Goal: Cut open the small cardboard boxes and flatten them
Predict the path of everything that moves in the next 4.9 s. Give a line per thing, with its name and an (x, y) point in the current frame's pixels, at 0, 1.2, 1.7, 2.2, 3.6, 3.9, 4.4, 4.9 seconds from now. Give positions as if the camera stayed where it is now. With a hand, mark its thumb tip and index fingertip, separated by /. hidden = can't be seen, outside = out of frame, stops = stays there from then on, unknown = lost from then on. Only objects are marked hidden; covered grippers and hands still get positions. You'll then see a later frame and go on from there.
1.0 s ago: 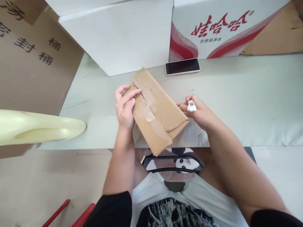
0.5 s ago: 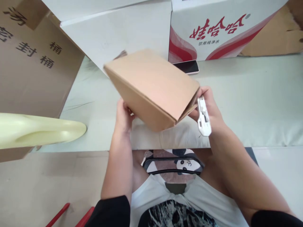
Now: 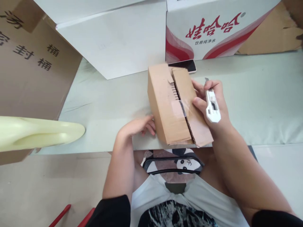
small brown cardboard box: (177, 106) (182, 124) (184, 125) (183, 125) (182, 124) stops
white utility knife: (212, 103) (228, 116) (191, 126) hidden (217, 147) (227, 140) (223, 139) (224, 138)
left hand: (156, 114)/(155, 127) (167, 119)/(170, 100) (177, 125)/(173, 102) (177, 125)/(172, 103) (181, 132)/(173, 102) stops
right hand: (190, 99)/(204, 93) (192, 101)/(208, 98) (174, 116)/(186, 112) unknown

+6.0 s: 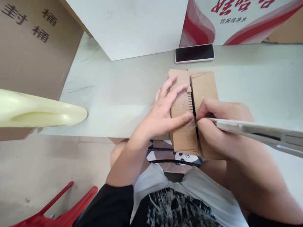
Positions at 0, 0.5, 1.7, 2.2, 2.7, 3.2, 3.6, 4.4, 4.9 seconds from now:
white utility knife: (253, 131) (257, 122) (276, 114) (276, 115) (279, 114) (277, 115) stops
left hand: (196, 121)/(190, 89) (196, 122)/(190, 89) (193, 114)/(190, 107) (187, 113)/(190, 116) (188, 112)/(187, 116) (188, 106)/(183, 111) (191, 107)/(180, 111) (191, 114)/(182, 107) (187, 113)/(187, 112)
right hand: (200, 121)/(203, 126) (209, 124)/(220, 136) (208, 109)/(231, 124) (212, 110)/(231, 124) (211, 112)/(231, 125) (212, 110)/(230, 125) (211, 110)/(229, 125) (210, 110)/(230, 125) (209, 110)/(232, 124)

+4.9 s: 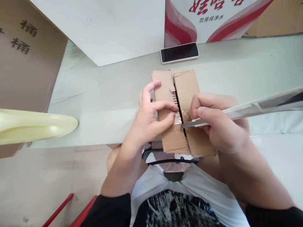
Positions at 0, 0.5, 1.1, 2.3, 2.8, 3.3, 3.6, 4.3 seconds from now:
left hand: (173, 113)/(174, 113) (176, 116)/(171, 104) (180, 123)/(171, 97) (165, 108)/(173, 91) (168, 108)/(175, 92) (167, 108)/(176, 98) (166, 111)/(177, 109) (164, 112)/(178, 110)

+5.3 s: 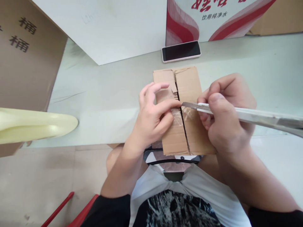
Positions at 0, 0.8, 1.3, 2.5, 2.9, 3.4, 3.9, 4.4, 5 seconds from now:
white utility knife: (246, 115) (247, 115) (243, 115) (244, 115) (247, 118) (243, 117) (243, 117) (243, 116) (237, 115)
left hand: (164, 111)/(179, 107) (178, 123)/(186, 116) (179, 126)/(189, 116) (180, 130)/(186, 118) (182, 131)/(186, 110) (180, 129)/(185, 110) (180, 130)/(185, 110) (177, 125)/(190, 108) (180, 119)/(195, 108)
right hand: (204, 95)/(207, 102) (212, 94)/(213, 104) (211, 95)/(213, 104) (217, 91)/(213, 105) (220, 87)/(220, 95) (218, 88)/(217, 93) (220, 88)/(216, 95) (219, 87)/(215, 95) (216, 87)/(214, 96)

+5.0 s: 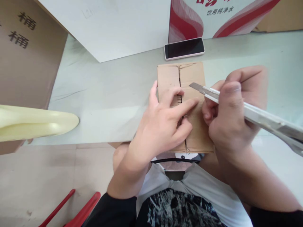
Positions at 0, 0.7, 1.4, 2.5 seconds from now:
white utility knife: (249, 112) (249, 113) (251, 113) (256, 117)
left hand: (184, 117)/(200, 106) (183, 118)/(190, 114) (182, 120)/(185, 124) (186, 125)/(182, 124)

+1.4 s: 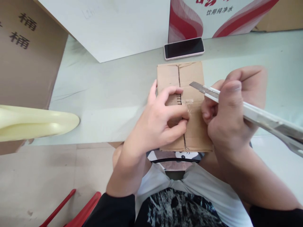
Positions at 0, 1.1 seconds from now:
left hand: (182, 120)/(185, 123) (186, 124)/(182, 124)

